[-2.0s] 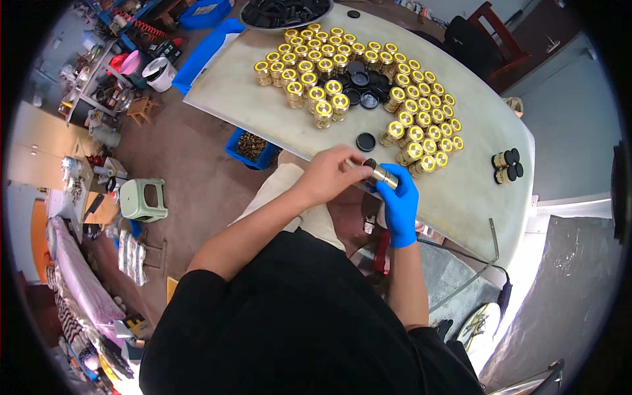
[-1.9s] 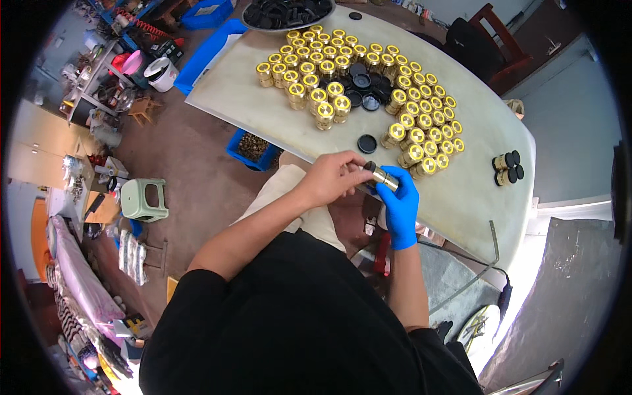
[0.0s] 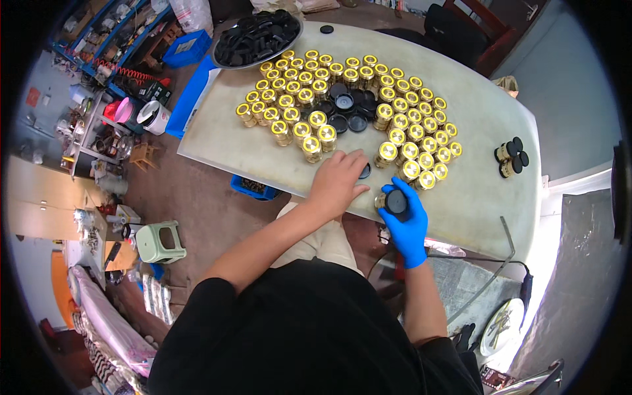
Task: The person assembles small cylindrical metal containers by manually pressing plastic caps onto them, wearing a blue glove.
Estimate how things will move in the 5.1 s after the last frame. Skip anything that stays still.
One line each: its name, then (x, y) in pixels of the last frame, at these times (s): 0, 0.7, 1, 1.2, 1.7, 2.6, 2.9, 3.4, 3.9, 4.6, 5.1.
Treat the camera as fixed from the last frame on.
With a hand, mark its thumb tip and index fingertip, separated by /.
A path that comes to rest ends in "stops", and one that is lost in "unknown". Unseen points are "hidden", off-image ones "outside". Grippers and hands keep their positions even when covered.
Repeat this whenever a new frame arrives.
gold metal cylinder: (386, 201) (385, 201) (383, 203) (384, 204) (384, 204) (383, 206) (383, 205) (386, 202) (387, 208) (491, 202) (491, 202)
black plastic cap: (396, 201) (399, 205) (399, 208) (399, 210) (398, 208) (399, 207) (398, 209) (399, 207) (397, 208) (500, 199) (500, 199)
black plastic cap: (363, 170) (355, 187) (365, 196) (366, 197) (365, 199) (365, 206) (367, 202) (370, 199) hidden hidden (483, 204)
gold metal cylinder: (327, 138) (327, 138) (327, 138) (327, 138) (327, 138) (327, 138) (327, 138) (327, 138) (327, 138) (330, 139) (385, 200)
left hand: (365, 187)/(368, 160) (351, 203)/(360, 179) (360, 209)/(368, 186) (362, 208)/(371, 185) (363, 207)/(372, 186) (360, 214)/(373, 197) (363, 204)/(371, 185) (362, 212)/(372, 178) (362, 226)/(367, 225) (331, 141)/(329, 128) (370, 162)/(361, 127)
right hand: (381, 210)/(393, 182) (376, 210)/(388, 191) (376, 213)/(385, 192) (376, 214)/(384, 192) (376, 213)/(384, 193) (379, 210)/(380, 197) (378, 211)/(381, 196) (379, 209)/(383, 192) (379, 211)/(382, 198) (460, 206)/(478, 190) (373, 205)/(389, 189)

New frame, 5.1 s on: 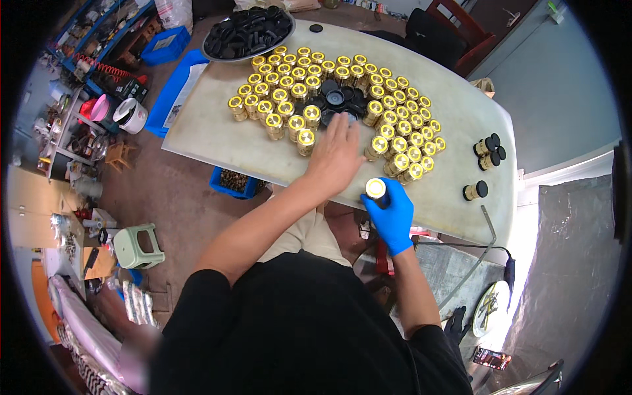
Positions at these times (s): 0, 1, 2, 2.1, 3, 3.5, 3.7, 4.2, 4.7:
gold metal cylinder: (376, 192) (390, 189) (378, 191) (378, 191) (377, 196) (380, 196) (377, 195) (375, 197) (370, 207)
black plastic cap: hidden (372, 179) (363, 182) (363, 182) (361, 188) (365, 193) (360, 188) (358, 190) (356, 201)
left hand: (361, 155)/(355, 122) (363, 191)/(369, 175) (358, 193)/(367, 172) (358, 194)/(366, 173) (358, 189)/(363, 181) (358, 204)/(373, 183) (361, 201)/(367, 181) (358, 201)/(365, 180) (355, 213)/(370, 191)
right hand: (364, 197)/(379, 182) (378, 196)/(391, 179) (369, 202)/(378, 180) (369, 202)/(377, 180) (369, 201)/(378, 183) (373, 200)/(372, 187) (367, 203)/(373, 185) (364, 205)/(367, 189) (370, 200)/(361, 199)

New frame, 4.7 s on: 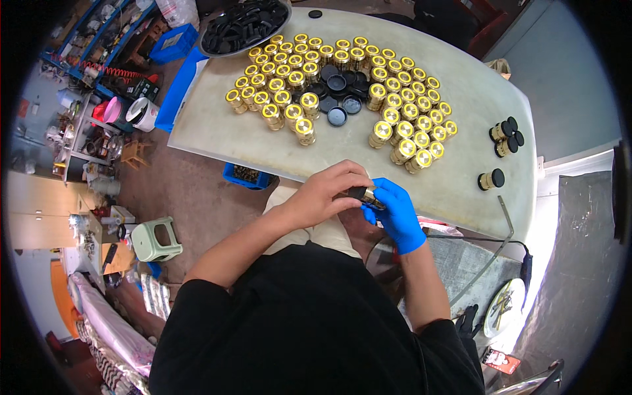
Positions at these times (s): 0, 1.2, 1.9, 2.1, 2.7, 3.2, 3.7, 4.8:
gold metal cylinder: (373, 197) (389, 179) (391, 171) (391, 171) (391, 171) (393, 170) (381, 178) (373, 191)
black plastic cap: (357, 192) (334, 161) (347, 172) (360, 194) (343, 179) (341, 175) (344, 175) (357, 191)
left hand: (357, 204)/(371, 180) (323, 154)/(342, 153) (344, 183)/(351, 154) (354, 209)/(365, 180) (341, 189)/(348, 169) (340, 187)/(346, 161) (341, 184)/(347, 162) (350, 200)/(368, 178)
right hand: (374, 190)/(366, 188) (380, 185)/(393, 158) (362, 189)/(360, 187) (362, 193)/(360, 190) (382, 184)/(392, 181) (379, 177)/(406, 160) (372, 184)/(381, 167) (376, 185)/(364, 181)

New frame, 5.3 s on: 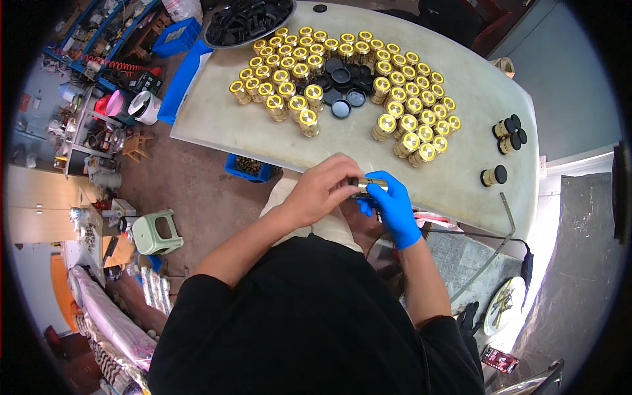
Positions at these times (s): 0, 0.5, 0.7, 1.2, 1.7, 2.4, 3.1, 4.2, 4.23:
left hand: (359, 195)/(364, 177) (354, 193)/(361, 173) (354, 201)/(365, 179) (349, 179)/(357, 186) (352, 193)/(362, 169) (351, 197)/(368, 176) (357, 188)/(361, 170) (353, 166)/(362, 174) (353, 167)/(362, 175)

